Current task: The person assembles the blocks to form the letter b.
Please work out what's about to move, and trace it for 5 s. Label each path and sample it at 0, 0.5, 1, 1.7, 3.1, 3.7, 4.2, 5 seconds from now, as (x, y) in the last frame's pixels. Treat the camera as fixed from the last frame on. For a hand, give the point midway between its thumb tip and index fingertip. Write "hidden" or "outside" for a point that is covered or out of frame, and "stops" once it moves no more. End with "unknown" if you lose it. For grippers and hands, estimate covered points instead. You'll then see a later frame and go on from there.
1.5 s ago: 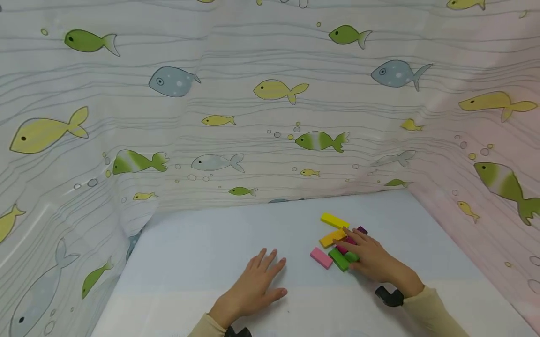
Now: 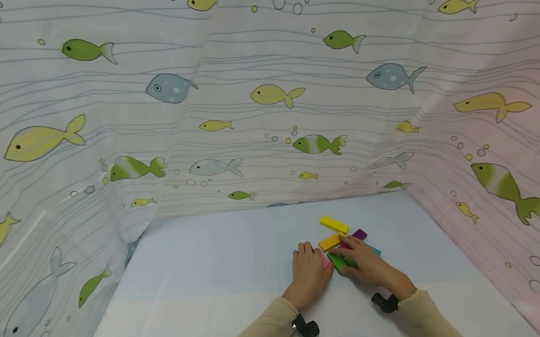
bright pink block: (325, 260) (326, 264) (310, 273) (278, 299) stops
green block: (337, 261) (337, 261) (337, 261) (337, 261) (335, 262) (327, 263) (306, 265) (272, 271)
left hand: (321, 263) (321, 264) (306, 273) (276, 298) (273, 302) stops
right hand: (331, 263) (331, 262) (330, 263) (330, 263) (332, 261) (323, 263) (302, 264) (269, 272)

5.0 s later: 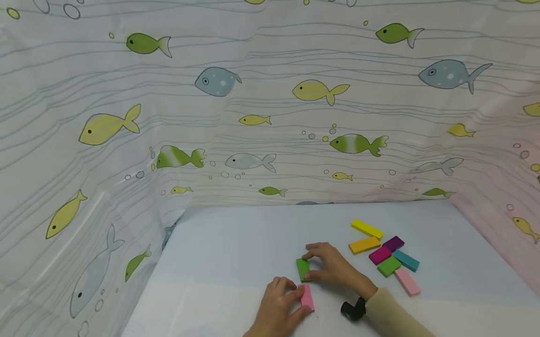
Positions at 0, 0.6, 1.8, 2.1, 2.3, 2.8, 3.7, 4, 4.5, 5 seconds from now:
left hand: (304, 302) (304, 302) (306, 301) (305, 302) (306, 302) (305, 299) (306, 299) (305, 299) (306, 299) (303, 291)

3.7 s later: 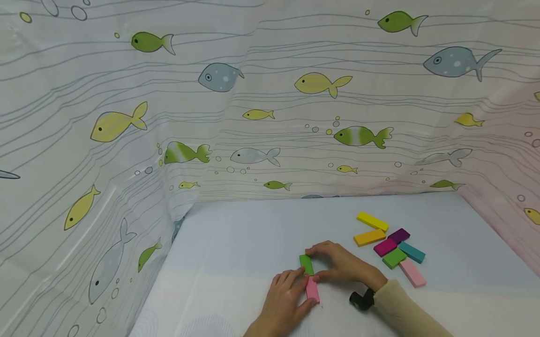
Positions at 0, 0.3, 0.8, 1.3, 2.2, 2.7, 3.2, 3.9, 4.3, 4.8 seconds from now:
orange block: (370, 237) (370, 237) (370, 237) (370, 237) (367, 237) (363, 236) (355, 238) (338, 235) (326, 234) (316, 235)
right hand: (305, 268) (305, 267) (305, 267) (305, 267) (371, 237) (365, 239) (355, 243) (337, 239) (323, 237) (312, 235)

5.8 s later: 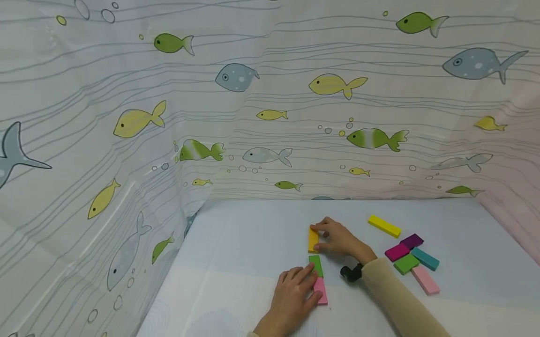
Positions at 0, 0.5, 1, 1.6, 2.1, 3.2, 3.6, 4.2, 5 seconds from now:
yellow block: (385, 226) (385, 226) (385, 226) (385, 226) (385, 226) (385, 226) (385, 226) (378, 221) (371, 219)
right hand: (308, 239) (306, 242) (307, 242) (307, 242) (306, 244) (305, 243) (314, 236) (376, 223) (370, 225)

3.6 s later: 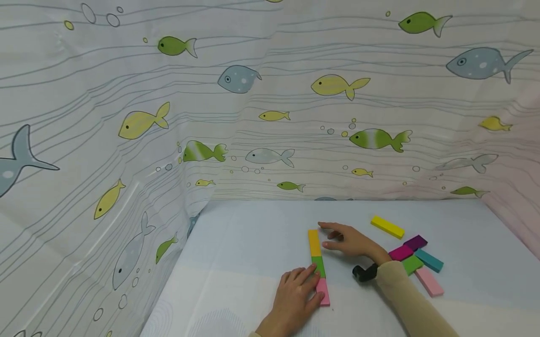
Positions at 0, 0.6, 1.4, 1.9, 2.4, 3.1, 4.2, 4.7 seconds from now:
yellow block: (388, 227) (381, 222) (374, 221) (355, 221) (355, 223) (351, 222) (335, 220) (329, 220)
right hand: (317, 237) (379, 224) (373, 226) (351, 225) (351, 228) (347, 227) (331, 224) (325, 223)

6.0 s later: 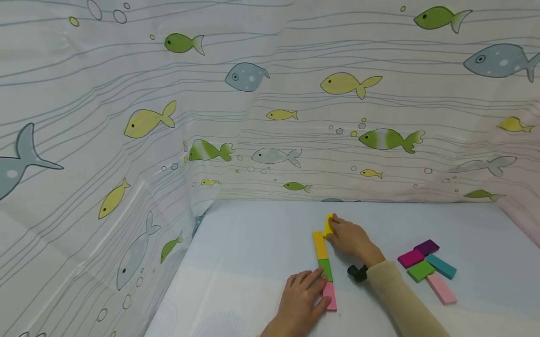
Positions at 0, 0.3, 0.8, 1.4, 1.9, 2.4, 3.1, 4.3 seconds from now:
yellow block: (330, 224) (329, 224) (326, 218) (316, 218) stops

